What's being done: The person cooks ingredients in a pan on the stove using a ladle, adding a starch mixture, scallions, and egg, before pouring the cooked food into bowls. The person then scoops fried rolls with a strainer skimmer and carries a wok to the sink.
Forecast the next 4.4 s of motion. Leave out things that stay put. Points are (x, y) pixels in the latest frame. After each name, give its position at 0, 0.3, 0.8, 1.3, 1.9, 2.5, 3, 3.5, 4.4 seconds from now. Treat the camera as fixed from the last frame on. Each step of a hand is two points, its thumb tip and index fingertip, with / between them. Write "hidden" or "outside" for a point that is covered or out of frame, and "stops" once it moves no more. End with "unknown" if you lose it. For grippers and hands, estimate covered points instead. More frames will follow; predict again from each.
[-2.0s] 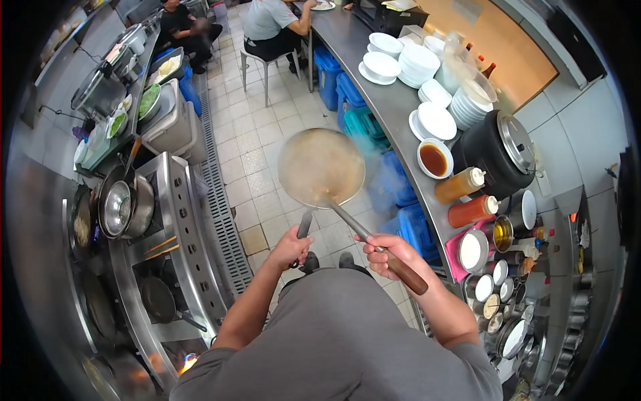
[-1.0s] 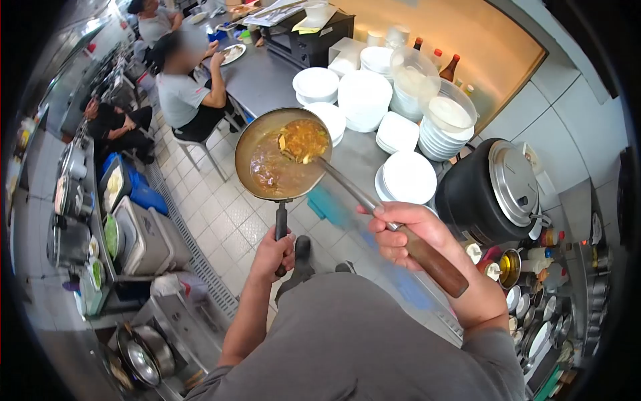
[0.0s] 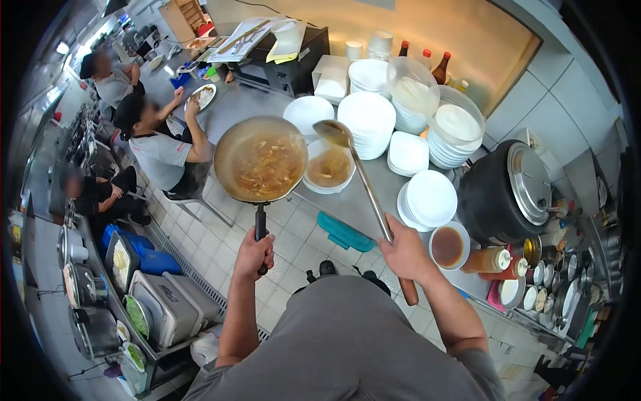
metal wok pan with black handle: (260, 162) (273, 158) (283, 149) (286, 143) (295, 134) (319, 139) (295, 169) (328, 383) outside
long metal ladle with wooden handle: (371, 190) (369, 182) (358, 192) (353, 194) (363, 195) (379, 207) (375, 222) (355, 385) outside
left hand: (273, 234)/(268, 232) (284, 232)/(278, 231) (295, 224)/(288, 226) (299, 220)/(292, 221) (297, 218)/(288, 215) (312, 228)/(300, 217) (332, 241)/(320, 239) (353, 378)/(362, 379) outside
right hand: (383, 235)/(387, 223) (396, 236)/(395, 208) (388, 241)/(384, 210) (388, 243)/(382, 218) (394, 243)/(389, 217) (403, 247)/(398, 221) (394, 254)/(386, 236) (369, 388)/(369, 381) outside

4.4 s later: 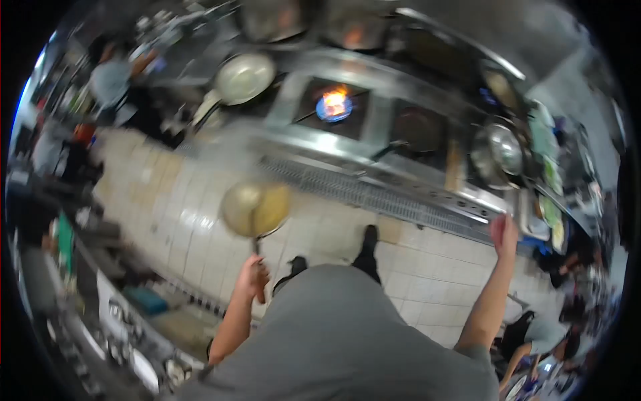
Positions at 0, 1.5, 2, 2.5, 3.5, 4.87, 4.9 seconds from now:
metal wok pan with black handle: (255, 210) (278, 214) (253, 241) (280, 254) (339, 204) (201, 193) (201, 192)
long metal ladle with wooden handle: (255, 241) (284, 240) (260, 261) (284, 272) (337, 229) (201, 215) (201, 214)
mesh strainer skimmer with wooden handle: (504, 95) (517, 114) (527, 136) (508, 107) stops
golden fried rolls: hidden (566, 110) (566, 138) (547, 105) hidden hidden hidden
left hand: (259, 254)/(259, 262) (289, 245)/(295, 251) (262, 262)/(267, 270) (282, 269)/(287, 279) (330, 234)/(339, 238) (199, 229)/(209, 233) (199, 228)/(209, 231)
right hand: (508, 210)/(500, 215) (528, 161)/(526, 166) (539, 175)/(537, 181) (524, 129)/(524, 134) (486, 210)/(485, 208) (325, 164)/(325, 161) (325, 164)/(325, 161)

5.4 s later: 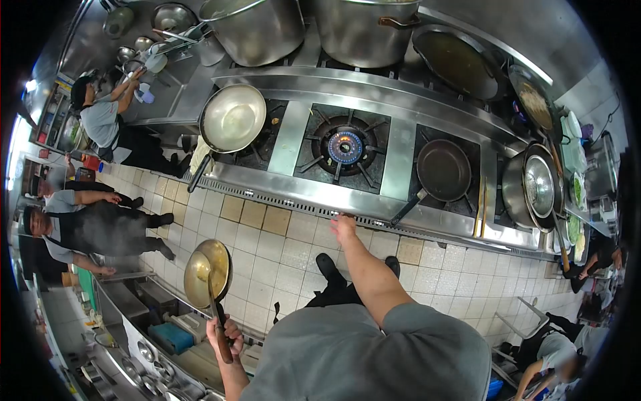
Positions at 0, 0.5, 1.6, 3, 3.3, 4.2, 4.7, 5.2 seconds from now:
metal wok pan with black handle: (208, 275) (203, 293) (280, 340) (309, 299) (323, 291) (325, 296) (318, 289) (322, 273)
long metal ladle with wooden handle: (212, 302) (218, 314) (299, 356) (319, 319) (326, 312) (332, 317) (333, 315) (337, 301)
mesh strainer skimmer with wooden handle: (543, 125) (543, 125) (550, 124) (541, 208) (542, 209) (544, 209) (540, 209) (542, 202)
golden fried rolls: hidden hidden (591, 150) (578, 212) (584, 213) (581, 211) (577, 212) (570, 212)
left hand: (212, 317)/(226, 316) (223, 320)/(232, 323) (298, 357)/(308, 362) (316, 321)/(323, 330) (324, 319)/(332, 323) (331, 322)/(338, 329) (340, 325)/(347, 322) (348, 312)/(351, 311)
right hand: (339, 211)/(340, 209) (549, 198)/(539, 194) (567, 162)/(565, 165) (534, 273)/(528, 276) (536, 274)/(529, 278) (530, 279)/(526, 282) (523, 275)/(518, 277) (533, 266)/(526, 270)

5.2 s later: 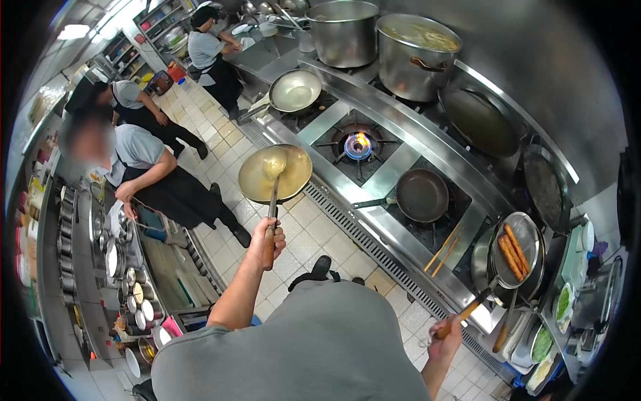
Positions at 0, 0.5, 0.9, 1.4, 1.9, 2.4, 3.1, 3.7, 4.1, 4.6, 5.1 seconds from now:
metal wok pan with black handle: (275, 175) (247, 175) (193, 179) (152, 207) (151, 228) (154, 238) (135, 206) (136, 195) (137, 196) (144, 175) (184, 120)
long metal ladle with wooden handle: (272, 204) (251, 196) (203, 190) (161, 218) (159, 228) (161, 231) (140, 199) (141, 187) (142, 186) (149, 165) (183, 118)
mesh strainer skimmer with wooden handle: (506, 269) (504, 262) (404, 99) (179, 123) (122, 139) (102, 140) (103, 135) (105, 133) (105, 138) (102, 189) (138, 194)
golden fried rolls: (513, 252) (511, 231) (310, 61) (145, 126) (116, 140) (102, 143) (103, 137) (102, 143) hidden hidden hidden
left hand: (274, 216)/(277, 222) (254, 201)/(259, 208) (207, 190)/(211, 198) (165, 223)/(170, 227) (163, 227)/(169, 227) (163, 227)/(168, 224) (139, 197)/(144, 193) (141, 185)/(145, 182) (143, 184)/(147, 176) (149, 163)/(151, 160) (179, 115)/(181, 117)
right hand: (461, 313)/(452, 314) (455, 307)/(456, 301) (378, 212)/(382, 222) (210, 138)/(213, 139) (148, 139)/(151, 136) (118, 140)/(121, 138) (114, 140)/(115, 139) (118, 136)/(120, 133) (125, 140)/(125, 139) (126, 162)/(125, 164) (143, 186)/(142, 186)

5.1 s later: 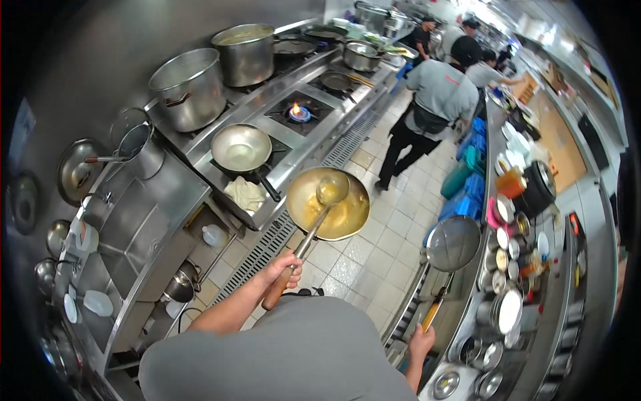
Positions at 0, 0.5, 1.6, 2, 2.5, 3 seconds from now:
metal wok pan with black handle: (327, 205) (251, 135) (188, 225) (130, 257) (94, 238) (77, 236)
long metal ladle with wooden handle: (311, 232) (254, 174) (221, 232) (171, 248) (119, 202) (106, 198)
mesh strainer skimmer with wooden handle: (449, 263) (405, 137) (363, 46) (363, 46) (363, 46) hidden
left hand: (299, 260)/(299, 261) (257, 195)/(260, 192) (239, 227)/(244, 232) (192, 248)/(191, 256) (156, 268)/(151, 272) (118, 263)/(115, 267)
right hand: (418, 323)/(419, 328) (406, 182)/(407, 186) (302, 135)/(294, 130) (232, 265)/(209, 254) (143, 191)/(135, 188) (123, 193)/(117, 193)

